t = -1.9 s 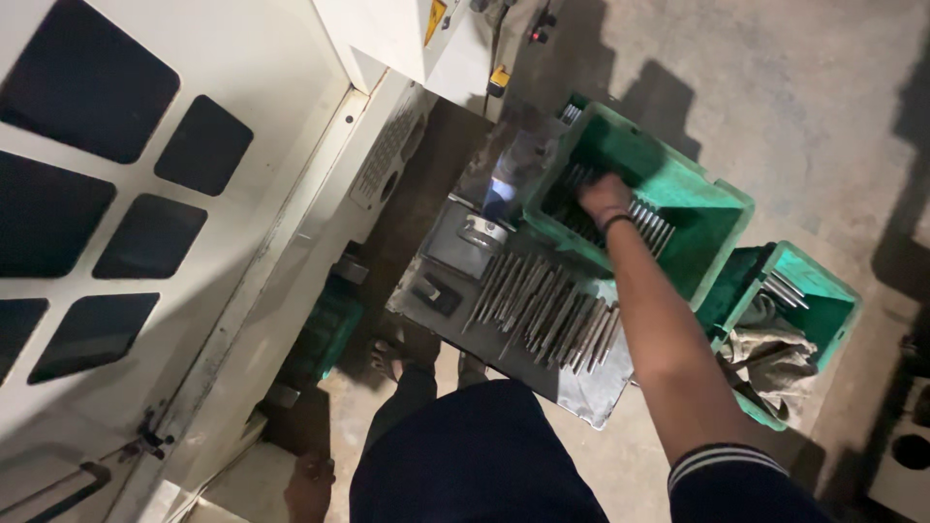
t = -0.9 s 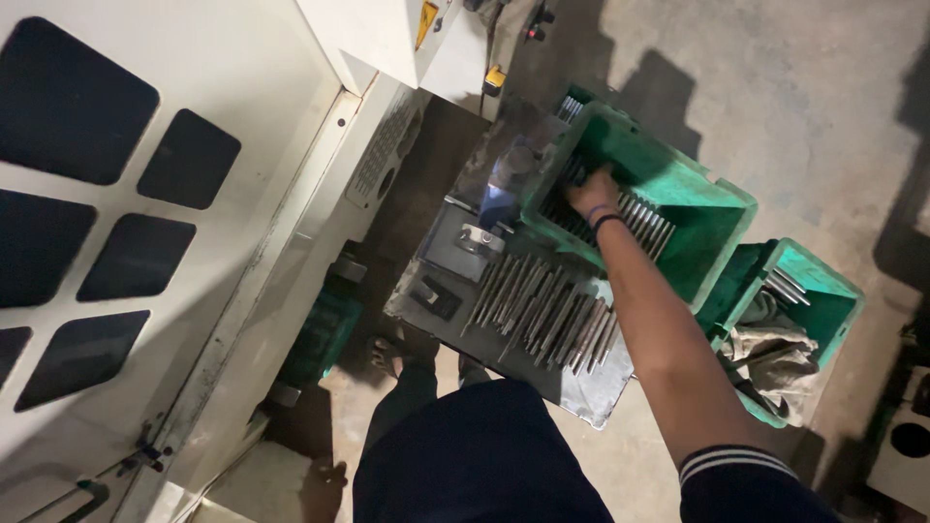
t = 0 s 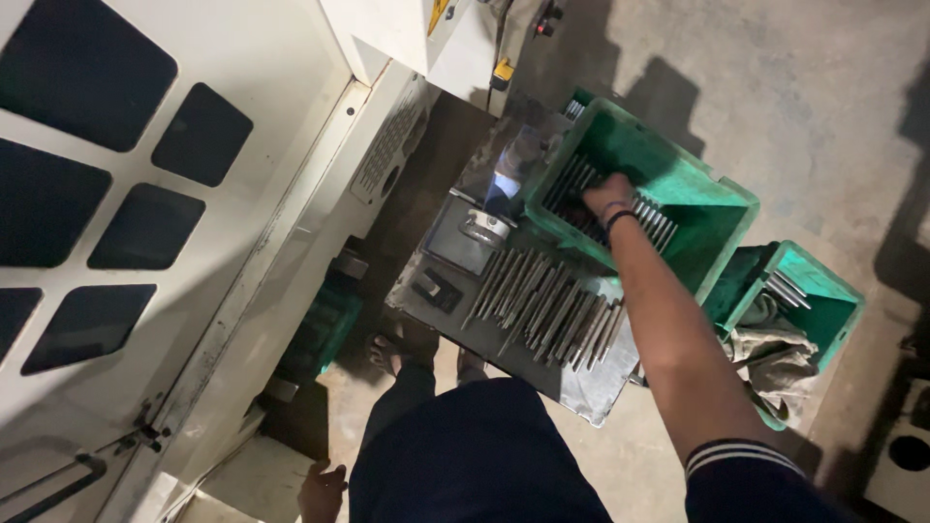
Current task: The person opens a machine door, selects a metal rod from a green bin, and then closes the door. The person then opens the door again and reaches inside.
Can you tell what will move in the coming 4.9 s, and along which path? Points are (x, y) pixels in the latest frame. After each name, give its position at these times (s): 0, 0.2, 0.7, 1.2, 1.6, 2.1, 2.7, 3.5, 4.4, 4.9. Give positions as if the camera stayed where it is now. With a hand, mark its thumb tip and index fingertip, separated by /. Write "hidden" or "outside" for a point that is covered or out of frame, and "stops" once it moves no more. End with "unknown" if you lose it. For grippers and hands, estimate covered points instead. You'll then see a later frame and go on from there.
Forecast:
short steel rod: hidden hidden hidden hidden hidden hidden (606, 186) (624, 345) (497, 400) outside
left hand: (349, 451)/(331, 446) (357, 452)/(341, 448) (352, 457)/(333, 451) (351, 454)/(333, 447) (345, 454)/(327, 449) (343, 461)/(325, 458) (343, 465)/(326, 463) (227, 489)/(202, 489) outside outside
right hand: (578, 191)/(598, 191) (573, 192)/(605, 172) (571, 191)/(599, 148) (571, 195)/(597, 153) (565, 193)/(587, 158) (565, 189)/(580, 169) (588, 183)/(620, 159) (618, 330)/(635, 317) (483, 386)/(477, 399) outside

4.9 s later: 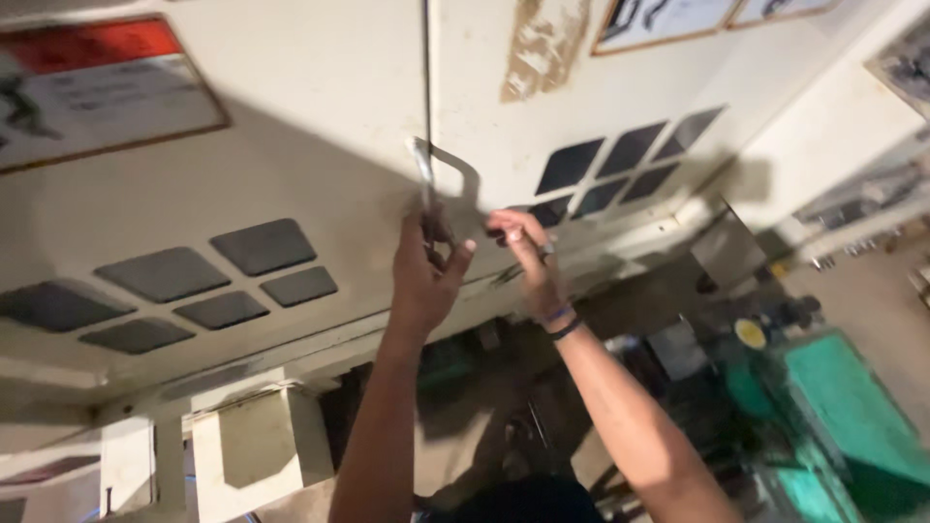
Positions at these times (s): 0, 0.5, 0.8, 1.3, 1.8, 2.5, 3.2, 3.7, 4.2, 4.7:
short steel rod: (526, 263) (483, 259) (479, 265) (473, 262) stops
right hand: (516, 233)/(497, 220) (463, 250)/(450, 228) (460, 251)/(450, 228) (456, 251)/(447, 226) (452, 255)/(450, 224) (459, 248)/(453, 225) (456, 252)/(453, 225) (453, 251)/(448, 226) stops

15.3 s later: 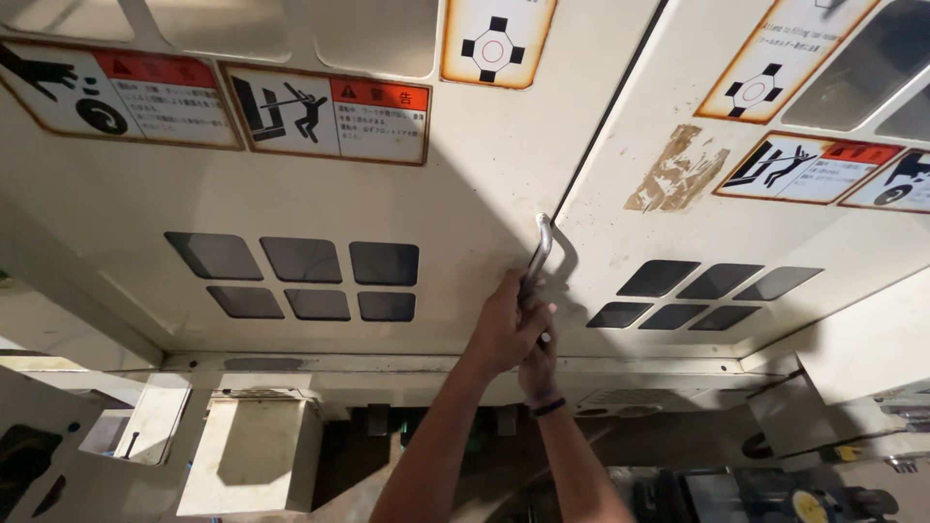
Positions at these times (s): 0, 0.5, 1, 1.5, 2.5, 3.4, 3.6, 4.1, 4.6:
left hand: (551, 308)/(537, 283) (553, 312)/(539, 287) (553, 309)/(538, 286) (552, 307)/(533, 285) (551, 316)/(537, 289) (548, 341)/(530, 275) (551, 338)/(529, 277) (548, 327)/(526, 273) (541, 312)/(524, 274)
right hand: (526, 332)/(533, 305) (526, 335)/(531, 308) (524, 331)/(525, 306) (522, 331)/(528, 302) (527, 322)/(526, 300) (528, 318)/(525, 292) stops

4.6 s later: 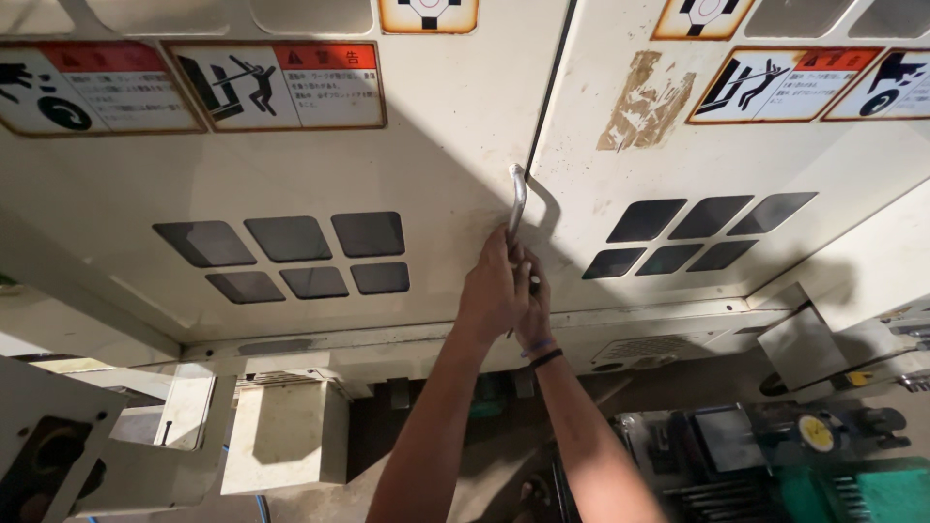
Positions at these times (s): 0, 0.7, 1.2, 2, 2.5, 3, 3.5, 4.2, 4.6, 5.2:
short steel rod: (532, 282) (530, 285) (527, 284) (528, 286) (528, 284) (527, 287) (518, 299) (526, 296) stops
cream sliding machine door with steel handle: (311, 174) (311, 174) (311, 174) (311, 174) (311, 174) (311, 174) (311, 174) (295, 166) (288, 166) (285, 165)
left hand: (526, 263)/(506, 226) (540, 302)/(518, 247) (536, 287)/(512, 225) (546, 254)/(522, 236) (543, 247)/(520, 229) (550, 213)/(526, 219) (561, 215)/(518, 238) (551, 213)/(515, 236) (541, 214)/(510, 236) (536, 212)/(509, 231)
right hand: (521, 269)/(513, 249) (520, 274)/(521, 246) (522, 272)/(515, 247) (514, 279)/(520, 248) (511, 273)/(511, 248) (505, 282)/(511, 249) stops

